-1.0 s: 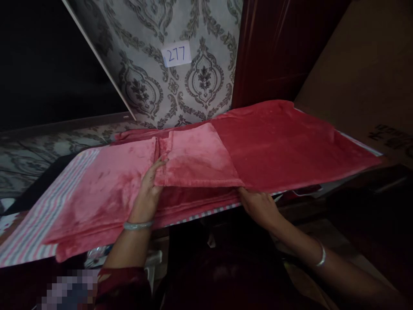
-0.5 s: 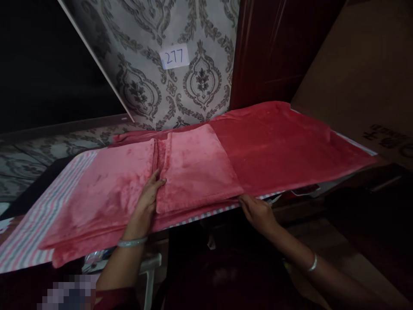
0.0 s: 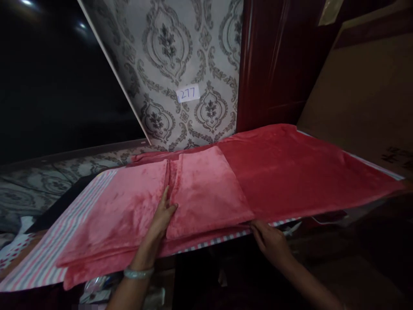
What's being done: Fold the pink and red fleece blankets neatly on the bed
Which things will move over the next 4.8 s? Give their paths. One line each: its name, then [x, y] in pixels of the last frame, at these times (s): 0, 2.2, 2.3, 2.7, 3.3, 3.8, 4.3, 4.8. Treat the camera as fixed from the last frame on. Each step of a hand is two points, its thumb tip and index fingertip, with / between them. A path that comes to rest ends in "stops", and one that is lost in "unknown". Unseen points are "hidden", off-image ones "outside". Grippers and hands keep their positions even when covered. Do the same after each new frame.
pink fleece blanket: [171, 200] [176, 182] [173, 177] [166, 187] [168, 196] [163, 199] [172, 203] [171, 200]
left hand: [179, 203]/[169, 185] [218, 148]/[215, 152] [216, 148]/[214, 152] [199, 153]/[197, 156] [189, 154]/[186, 153] [187, 160]/[182, 158] [192, 163]/[184, 157] [203, 187]/[195, 175]
right hand: [254, 226]/[248, 229] [256, 227]/[247, 224] [258, 224]/[249, 221] [218, 203]/[213, 184] [208, 167]/[207, 158] [203, 164]/[207, 157] [205, 165]/[206, 159] [210, 182]/[208, 171]

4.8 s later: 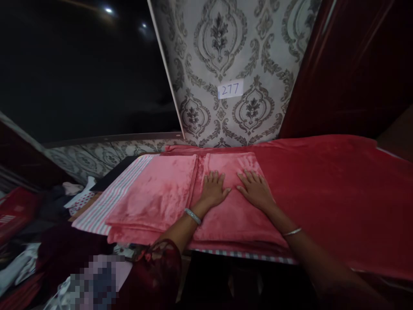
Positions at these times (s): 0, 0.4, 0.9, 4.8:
pink fleece blanket: [196, 194] [198, 194] [198, 194] [160, 192]
left hand: [229, 189]/[223, 175] [211, 210]/[215, 201] [192, 199]/[187, 185] [147, 165]/[147, 157]
right hand: [238, 186]/[238, 174] [238, 186]/[238, 174] [238, 186]/[238, 174] [207, 166]/[204, 155]

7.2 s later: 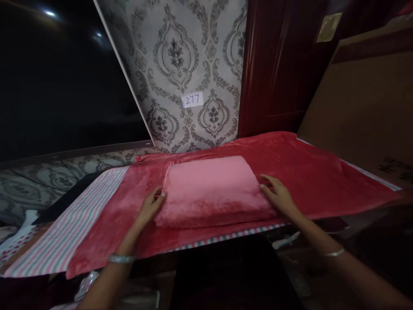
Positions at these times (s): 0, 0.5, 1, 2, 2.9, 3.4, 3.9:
left hand: [165, 193]/[165, 190] [174, 168]/[173, 174] [175, 166]/[174, 166] unknown
right hand: [261, 186]/[257, 178] [242, 165]/[243, 160] [237, 160]/[236, 158] [245, 170]/[244, 163] [267, 205]/[259, 197] [267, 190]/[262, 188] [251, 210]/[244, 190]

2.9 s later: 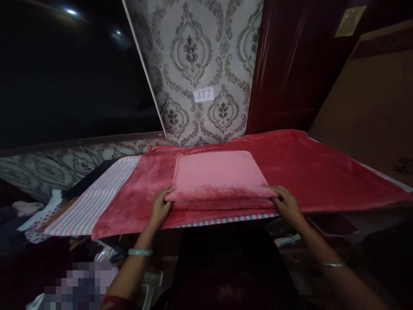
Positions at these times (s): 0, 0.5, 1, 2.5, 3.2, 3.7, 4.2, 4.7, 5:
left hand: [170, 200]/[175, 191] [170, 189]/[172, 184] [176, 156]/[176, 157] [216, 196]/[213, 182] [174, 190]/[169, 186] [175, 192]/[173, 186] [177, 199]/[181, 195] [181, 194]/[186, 189] [181, 191]/[185, 186]
right hand: [269, 194]/[262, 187] [270, 180]/[266, 179] [253, 197]/[248, 179] [252, 161]/[250, 155] [258, 183]/[256, 177] [263, 192]/[263, 182] [266, 194]/[264, 187] stops

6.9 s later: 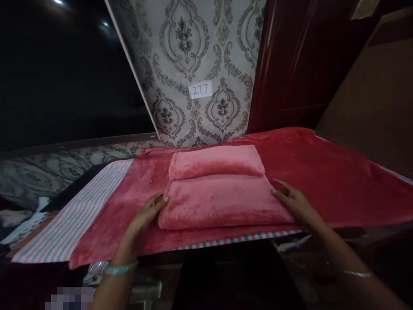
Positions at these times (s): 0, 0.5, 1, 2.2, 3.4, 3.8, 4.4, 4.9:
left hand: [170, 197]/[169, 195] [176, 186]/[180, 181] unknown
right hand: [271, 189]/[270, 180] [256, 174]/[256, 167] [258, 176]/[257, 176] [260, 176]/[259, 177] [252, 155]/[253, 149] [257, 159]/[256, 146] [278, 202]/[267, 191] [285, 205]/[270, 192]

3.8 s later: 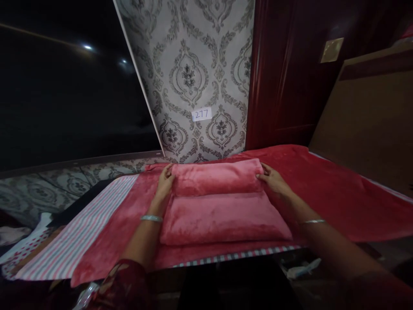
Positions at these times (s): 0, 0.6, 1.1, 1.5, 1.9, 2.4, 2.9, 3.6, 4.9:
left hand: [176, 175]/[173, 165] [173, 222]/[172, 212] [167, 225]/[172, 216] [165, 231]/[170, 223] [203, 202]/[197, 184] [209, 216]/[205, 197] [208, 215]/[204, 197] [234, 240]/[238, 219] [202, 224]/[199, 207]
right hand: [255, 176]/[254, 163] [277, 217]/[265, 206] [284, 220]/[269, 207] [293, 221]/[283, 215] [227, 198]/[225, 181] [227, 210]/[226, 194] [236, 217]/[232, 202] [235, 195]/[236, 182] [214, 191]/[211, 181]

